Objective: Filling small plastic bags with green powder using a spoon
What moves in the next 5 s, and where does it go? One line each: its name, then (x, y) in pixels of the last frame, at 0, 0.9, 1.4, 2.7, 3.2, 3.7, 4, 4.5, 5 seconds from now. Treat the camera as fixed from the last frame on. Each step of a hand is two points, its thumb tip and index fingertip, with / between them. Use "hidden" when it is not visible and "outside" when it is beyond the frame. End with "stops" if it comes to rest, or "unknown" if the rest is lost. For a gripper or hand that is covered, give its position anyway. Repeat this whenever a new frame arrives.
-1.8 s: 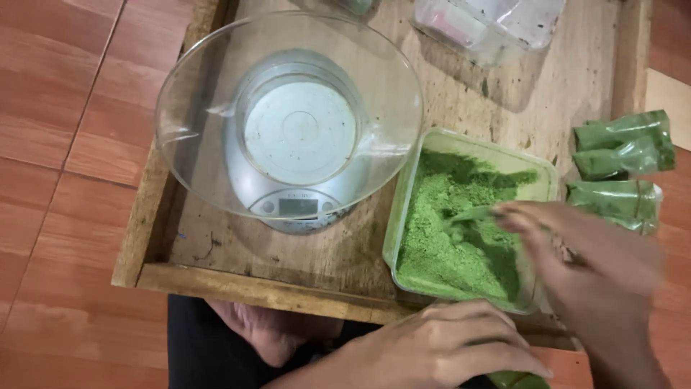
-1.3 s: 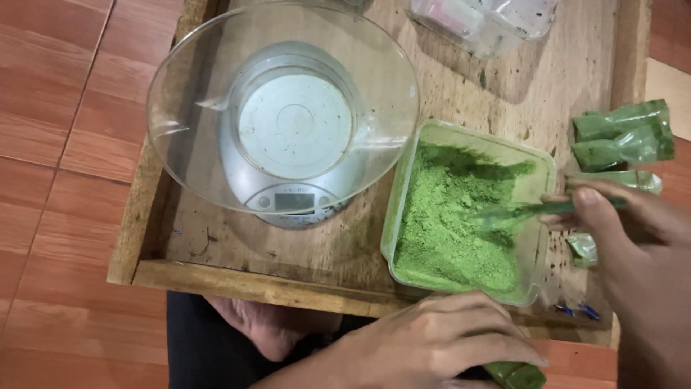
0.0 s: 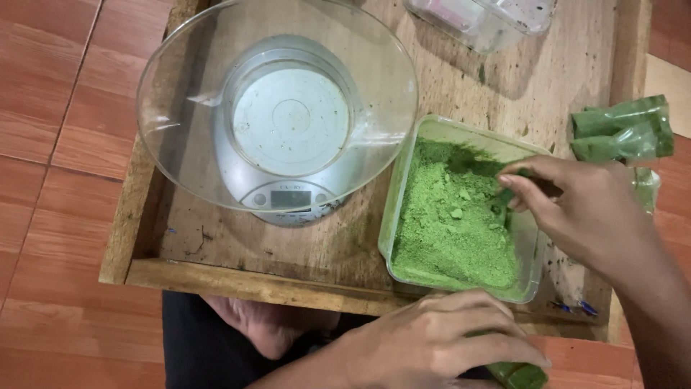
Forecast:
green plastic spoon: (507, 192) (481, 245) (494, 207) (498, 213) (592, 216) (507, 218) (584, 211) (595, 214) (567, 214)
small plastic bag with rubber band: (512, 371) (474, 352) (434, 247) (474, 188) (488, 209) (476, 192) (483, 207) (475, 199) (481, 208)
left hand: (506, 388)/(546, 354) outside/(503, 323) (461, 291)/(464, 212) (505, 220)/(484, 148) (505, 237)/(515, 174) (510, 219)/(492, 149) (507, 240)/(507, 169) (513, 232)/(503, 163) (510, 245)/(508, 173)
right hand: (508, 183)/(505, 173) (517, 232)/(507, 219) (515, 194)/(513, 182) (508, 211)/(510, 195) (664, 190)/(628, 201) (509, 216)/(510, 201) (644, 191)/(630, 186) (667, 228)/(651, 200) (613, 199)/(604, 187)

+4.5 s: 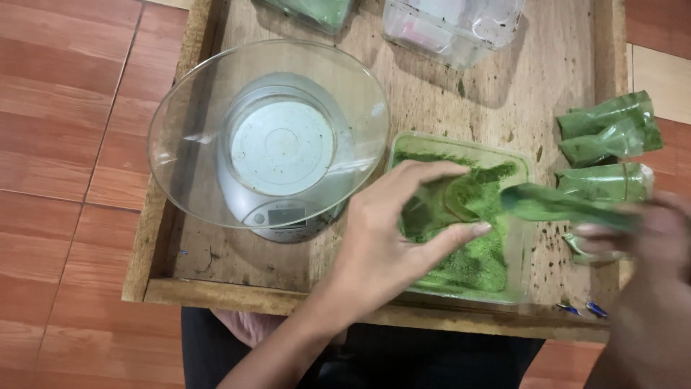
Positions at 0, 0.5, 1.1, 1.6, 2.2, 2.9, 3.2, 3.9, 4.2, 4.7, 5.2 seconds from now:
green plastic spoon: (578, 211) (553, 212) (567, 209) (564, 212) (538, 217) (553, 237) (528, 219) (556, 237) (517, 228) (584, 218) (506, 233)
small plastic bag with rubber band: (443, 203) (451, 211) (444, 208) (451, 208) (450, 211) (470, 217) (445, 200) (474, 216) (447, 207) (464, 217) (448, 211)
left hand: (480, 231)/(464, 168) (481, 244)/(472, 177) (483, 241)/(466, 171) (476, 240)/(462, 172) (483, 245)/(466, 176) (490, 243)/(483, 182) (477, 229)/(456, 166) (487, 240)/(483, 181) (483, 230)/(464, 176) (488, 249)/(479, 183) (489, 236)/(468, 176)
right hand: (646, 219)/(632, 193) (595, 195)/(586, 183) (626, 202)/(605, 186) (622, 201)/(605, 193) (591, 203)/(581, 200) (606, 228)/(583, 225) (577, 201)/(559, 207) (609, 230)/(588, 224) (556, 220)/(540, 220) (663, 207)/(633, 200) (530, 227)/(524, 213)

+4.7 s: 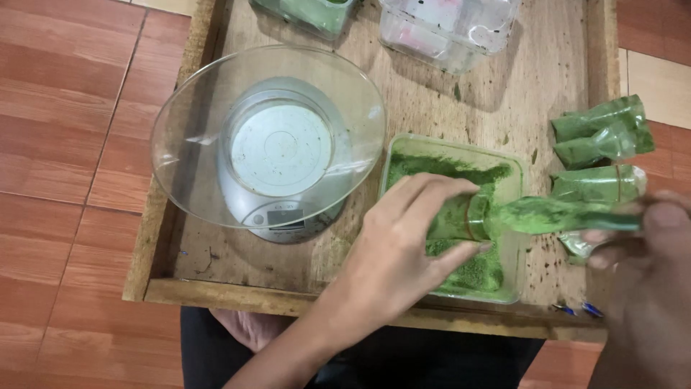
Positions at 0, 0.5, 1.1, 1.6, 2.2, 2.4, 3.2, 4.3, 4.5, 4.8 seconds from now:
green plastic spoon: (578, 219) (501, 234) (564, 228) (500, 232) (560, 235) (572, 214) (536, 243) (540, 235) (563, 215) (495, 230)
small plastic bag with rubber band: (459, 217) (443, 211) (463, 220) (448, 212) (472, 220) (466, 215) (474, 230) (461, 216) (444, 215) (442, 214)
left hand: (482, 249)/(472, 184) (482, 235)/(462, 177) (482, 247)/(477, 186) (482, 243)/(469, 169) (494, 249)/(491, 184) (493, 246)/(482, 178) (487, 254)/(486, 196) (477, 243)/(473, 181) (475, 240)/(459, 178) (478, 247)/(458, 177)
right hand: (654, 208)/(625, 201) (524, 228)/(518, 215) (624, 212)/(598, 205) (496, 235)/(498, 217) (625, 236)/(597, 215) (612, 212)/(596, 209) (580, 241)/(564, 227) (589, 234)/(565, 228) (621, 221)/(603, 203) (507, 218)/(505, 204)

